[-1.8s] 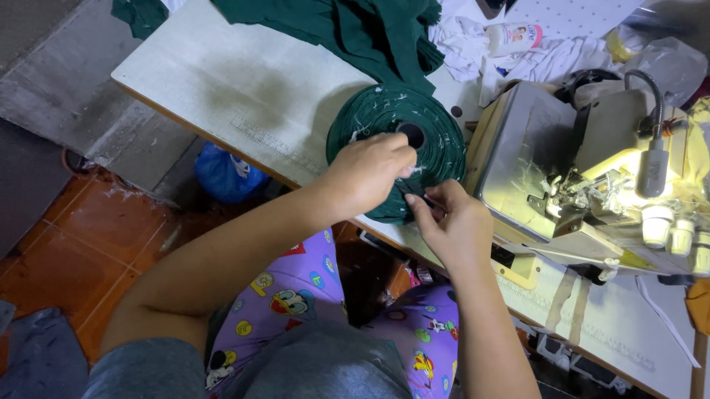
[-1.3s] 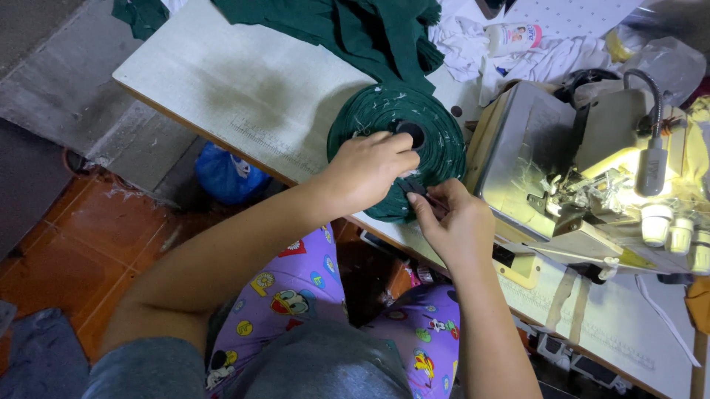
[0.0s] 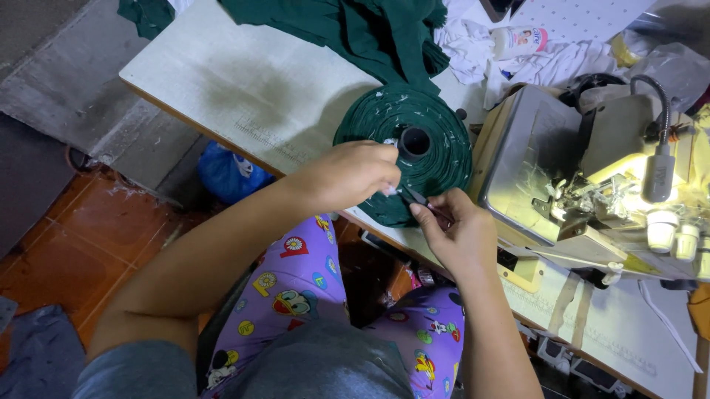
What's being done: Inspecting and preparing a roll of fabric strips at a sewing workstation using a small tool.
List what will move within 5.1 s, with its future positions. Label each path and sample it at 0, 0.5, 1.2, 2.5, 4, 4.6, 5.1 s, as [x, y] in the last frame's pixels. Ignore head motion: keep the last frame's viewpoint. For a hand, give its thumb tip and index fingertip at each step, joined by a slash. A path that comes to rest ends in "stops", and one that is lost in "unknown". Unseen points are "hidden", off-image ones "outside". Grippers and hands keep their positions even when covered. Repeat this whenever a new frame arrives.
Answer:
small black thread snips: [424, 204] [411, 198] [404, 199] [409, 208] [424, 177] [415, 170] [421, 186]
wad of white thread scraps: [388, 190] [397, 174] [386, 190] [400, 177] [398, 150] [405, 152] [379, 174]
left hand: [391, 183]/[392, 184] [399, 172]/[398, 176] [396, 185]/[390, 186] [412, 180]/[407, 185] [400, 143]/[395, 147] [403, 145]/[400, 150] [382, 180]/[380, 177]
right hand: [416, 210]/[431, 207] [408, 202]/[420, 205] [396, 206]/[412, 203] [411, 211]/[423, 217] [418, 182]/[434, 184] [404, 174]/[422, 171] [413, 195]/[429, 196]

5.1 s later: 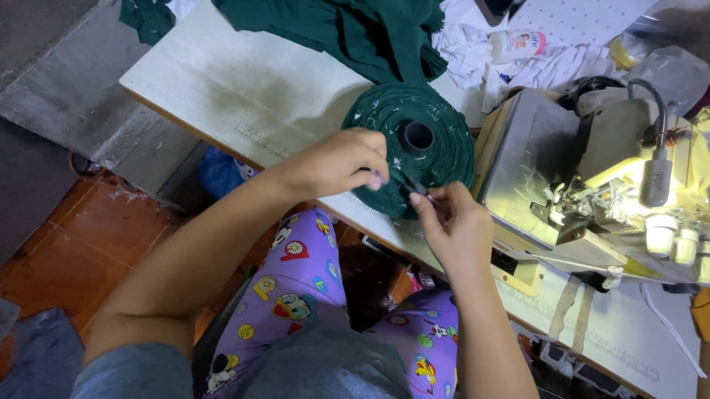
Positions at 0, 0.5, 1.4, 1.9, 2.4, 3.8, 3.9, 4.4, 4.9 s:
small black thread snips: [419, 190] [401, 188] [426, 181] [416, 177] [450, 179] [422, 171] [417, 170] [396, 156] [396, 157]
wad of white thread scraps: [377, 177] [391, 172] [376, 146] [400, 157] [378, 124] [356, 123] [353, 120] [367, 141] [360, 146]
left hand: [381, 183]/[379, 181] [394, 168]/[387, 173] [386, 161]/[386, 140] [407, 150]/[405, 157] [383, 118]/[381, 122] [358, 109]/[352, 119] [356, 104]/[351, 120] [361, 138]/[353, 143] [361, 138]/[352, 142]
right hand: [412, 199]/[427, 199] [393, 193]/[405, 196] [421, 184]/[434, 189] [409, 183]/[428, 182] [452, 183]/[459, 187] [413, 176]/[431, 174] [405, 175]/[422, 171] [392, 161]/[407, 161] [390, 163]/[405, 160]

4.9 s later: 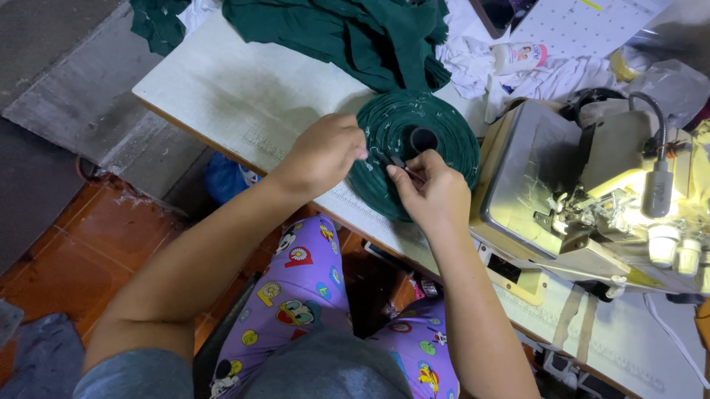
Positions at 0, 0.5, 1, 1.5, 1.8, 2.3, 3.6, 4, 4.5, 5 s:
roll of green fabric strip: [415, 153] [415, 153] [415, 153] [415, 153] [415, 153] [415, 153] [415, 153] [415, 153] [414, 155] [494, 311]
small black thread snips: [401, 165] [379, 164] [450, 209] [488, 272] [529, 321] [573, 351] [430, 209] [478, 242] [496, 299] hidden
wad of white thread scraps: [365, 154] [366, 153] [329, 159] [403, 185] [444, 199] hidden hidden hidden hidden hidden
left hand: [366, 147]/[357, 150] [372, 145]/[364, 149] [340, 168]/[337, 146] [393, 190]/[410, 183] [432, 199]/[436, 205] [537, 293]/[535, 307] [429, 191]/[418, 196] [443, 252]/[433, 252] [418, 158]/[434, 127] [434, 243]/[446, 244]
right hand: [394, 171]/[409, 169] [367, 167]/[383, 165] [446, 221]/[461, 221] [488, 284]/[493, 290] [530, 330]/[531, 332] [573, 359]/[574, 361] [420, 214]/[434, 218] [472, 245]/[483, 248] [485, 294]/[475, 287] [527, 378]/[558, 338]

